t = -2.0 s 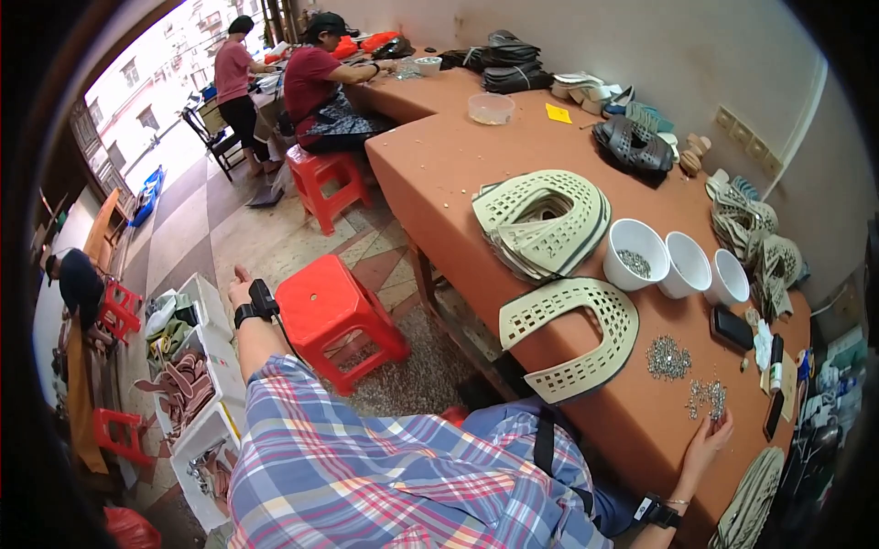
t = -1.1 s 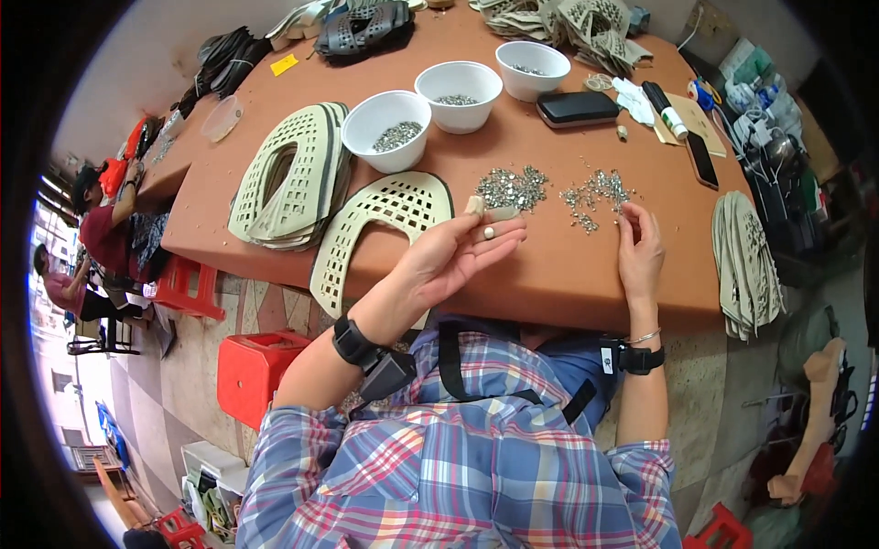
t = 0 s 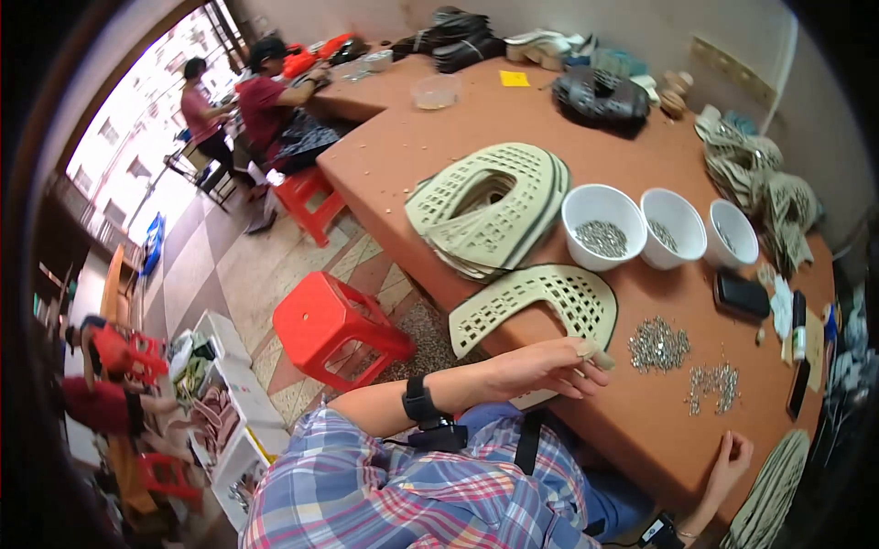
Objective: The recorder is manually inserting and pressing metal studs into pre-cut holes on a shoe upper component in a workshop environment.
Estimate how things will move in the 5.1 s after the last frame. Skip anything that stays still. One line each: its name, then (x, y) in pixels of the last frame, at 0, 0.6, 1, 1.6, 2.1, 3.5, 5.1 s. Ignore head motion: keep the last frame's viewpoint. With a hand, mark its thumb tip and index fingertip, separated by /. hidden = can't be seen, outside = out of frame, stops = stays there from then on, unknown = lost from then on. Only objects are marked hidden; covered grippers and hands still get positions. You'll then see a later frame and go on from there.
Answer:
beige perforated shoe upper: (556, 295) (556, 295) (556, 298) (559, 302) (573, 305) (590, 332) (603, 348)
left hand: (589, 343)/(606, 363) (527, 326)/(547, 324) (526, 310)/(543, 314) (552, 331)/(560, 323) (574, 358)/(575, 311) (593, 355)/(604, 342) (604, 397)/(621, 380)
right hand: (732, 435)/(733, 435) (744, 419)/(749, 417) (742, 421)/(745, 418) (745, 429)/(751, 425) (680, 387)/(685, 382) (691, 413)/(693, 412) (629, 410)/(635, 400)

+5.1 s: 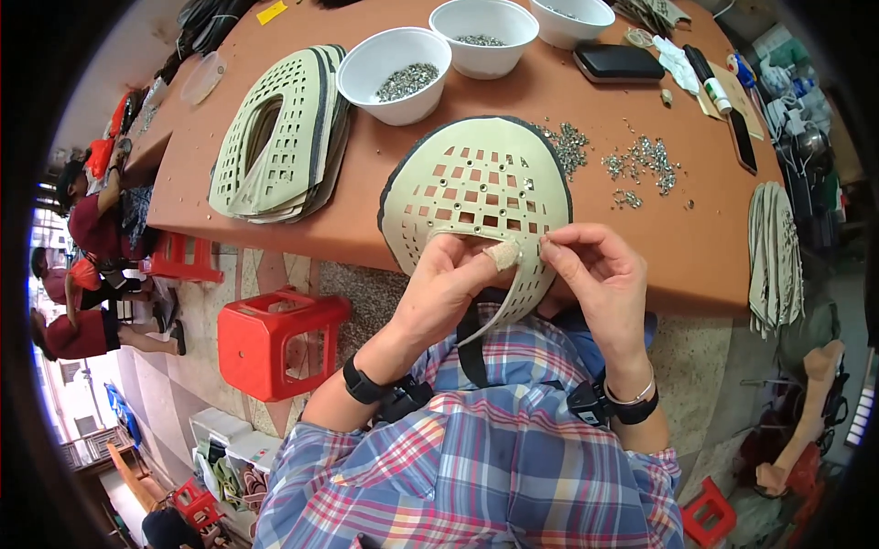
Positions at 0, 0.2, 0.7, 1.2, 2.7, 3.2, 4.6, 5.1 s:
beige perforated shoe upper: (477, 199) (476, 201) (477, 197) (482, 210) (470, 359) (470, 336) (482, 306) (484, 365)
left hand: (508, 256)/(522, 223) (510, 254)/(523, 226) (515, 259)/(524, 234) (502, 268)/(509, 231) (503, 319)/(500, 296) (508, 309)/(508, 270) (522, 320)/(534, 298) (528, 390)/(537, 334)
right hand: (551, 253)/(551, 238) (540, 257)/(541, 246) (538, 258)/(543, 241) (545, 269)/(553, 222) (533, 296)/(530, 289) (539, 301)/(525, 279) (553, 309)/(548, 292) (560, 347)/(567, 336)

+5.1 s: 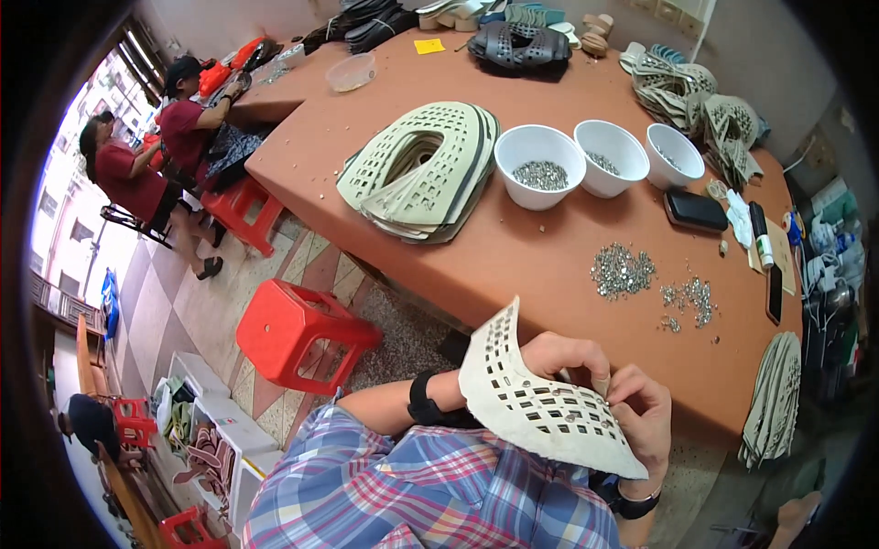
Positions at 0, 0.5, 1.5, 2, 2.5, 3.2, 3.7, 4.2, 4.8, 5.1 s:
beige perforated shoe upper: (543, 402) (535, 425) (536, 317) (532, 266) (546, 274) (554, 282) (555, 280) (543, 287) (530, 274) (518, 325)
left hand: (582, 419)/(594, 385) (571, 400)/(582, 386) (557, 327)/(556, 321) (549, 285)/(560, 291) (567, 325)/(578, 299) (577, 330)/(588, 312) (581, 340)/(591, 313) (569, 349)/(579, 325) (561, 327)/(561, 308) (579, 353)/(579, 335)
right hand: (598, 406)/(606, 399) (596, 393)/(594, 385) (662, 328)/(666, 314) (640, 342)/(635, 335) (606, 337)/(606, 321) (604, 342)/(608, 327) (591, 343)/(598, 330) (582, 356)/(598, 341) (638, 301)/(639, 301) (622, 305)/(625, 303)

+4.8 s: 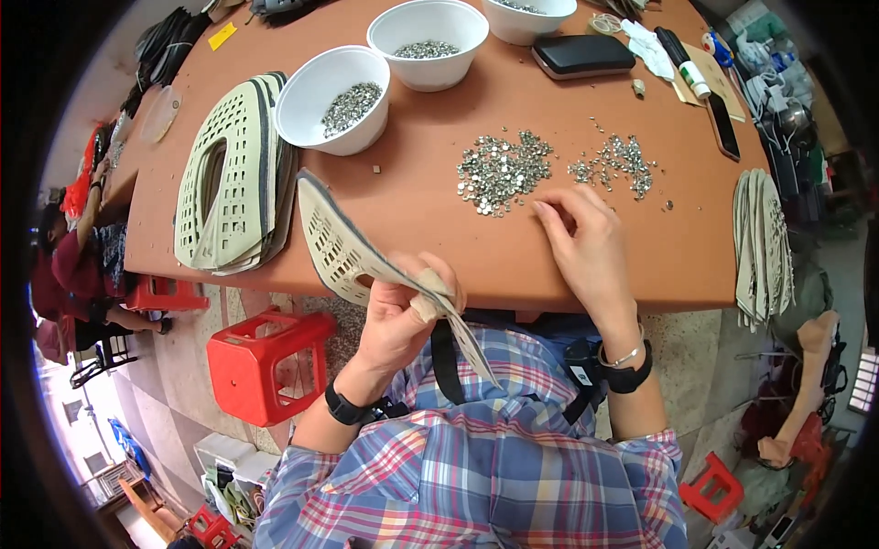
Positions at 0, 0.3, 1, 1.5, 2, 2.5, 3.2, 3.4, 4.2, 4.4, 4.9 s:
beige perforated shoe upper: (368, 261) (383, 329) (390, 337) (384, 344) (385, 296) (404, 243) (415, 232) (413, 231) (415, 236) (414, 233) (408, 235)
left hand: (437, 306)/(428, 279) (477, 325)/(468, 302) (494, 334)/(486, 309) (487, 335)/(479, 311) (481, 293)/(488, 270) (451, 262)/(474, 257) (466, 261)/(479, 241) (460, 257)/(468, 236) (462, 269)/(467, 244) (460, 261)/(473, 240) (465, 266)/(484, 246)
right hand: (547, 207)/(548, 205) (524, 224)/(528, 218) (513, 317)/(511, 305) (510, 313)/(508, 304) (509, 315)/(501, 286) (593, 221)/(593, 214) (601, 217)/(602, 212) (613, 224)/(613, 219) (589, 218)/(593, 216) (594, 216)/(597, 209) (508, 255)/(506, 259)

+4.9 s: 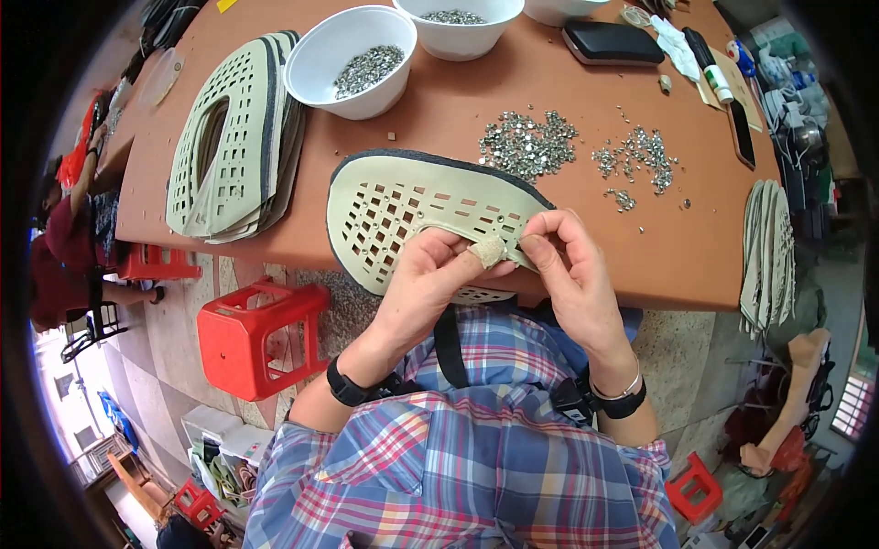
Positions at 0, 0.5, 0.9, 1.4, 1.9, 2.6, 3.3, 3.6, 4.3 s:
beige perforated shoe upper: (423, 209) (415, 221) (404, 233) (397, 255) (394, 313) (393, 247) (417, 205) (418, 207) (412, 211)
left hand: (485, 246)/(504, 226) (495, 268)/(506, 241) (480, 267)/(481, 240) (487, 295)/(489, 282) (497, 325)/(490, 297) (482, 277)/(493, 262) (491, 256)/(495, 218) (493, 259)/(499, 222) (491, 263)/(501, 229)
right hand: (529, 238)/(526, 242) (519, 244)/(522, 246) (545, 212)/(545, 210) (558, 180)/(562, 179) (523, 295)/(523, 292) (545, 282)/(535, 263) (613, 202)/(614, 191) (546, 247)/(537, 228) (538, 243)/(536, 232)

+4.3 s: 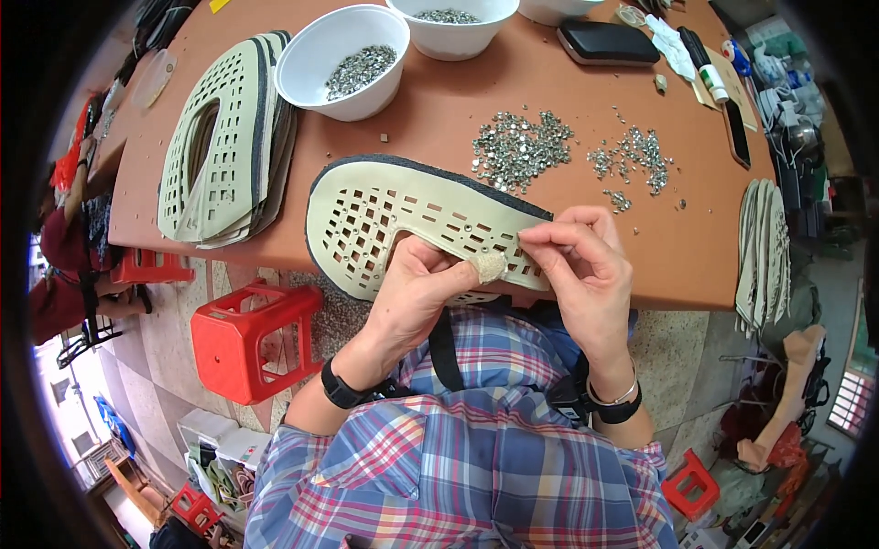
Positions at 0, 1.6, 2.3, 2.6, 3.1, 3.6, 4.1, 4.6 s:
beige perforated shoe upper: (405, 214) (371, 252) (389, 341) (387, 359) (395, 355) (398, 355) (398, 343) (400, 281)
left hand: (486, 267)/(495, 232) (474, 291)/(480, 278) (492, 340)/(481, 320) (488, 346)/(493, 320) (490, 346)/(483, 313) (493, 348)/(485, 317) (493, 314)/(487, 288) (478, 281)/(480, 260)
right hand: (533, 247)/(531, 235) (535, 196)/(538, 190) (518, 309)/(519, 301) (517, 316)/(519, 306) (518, 318)/(522, 310) (520, 313)/(524, 305) (524, 321)/(523, 302) (613, 208)/(614, 196)

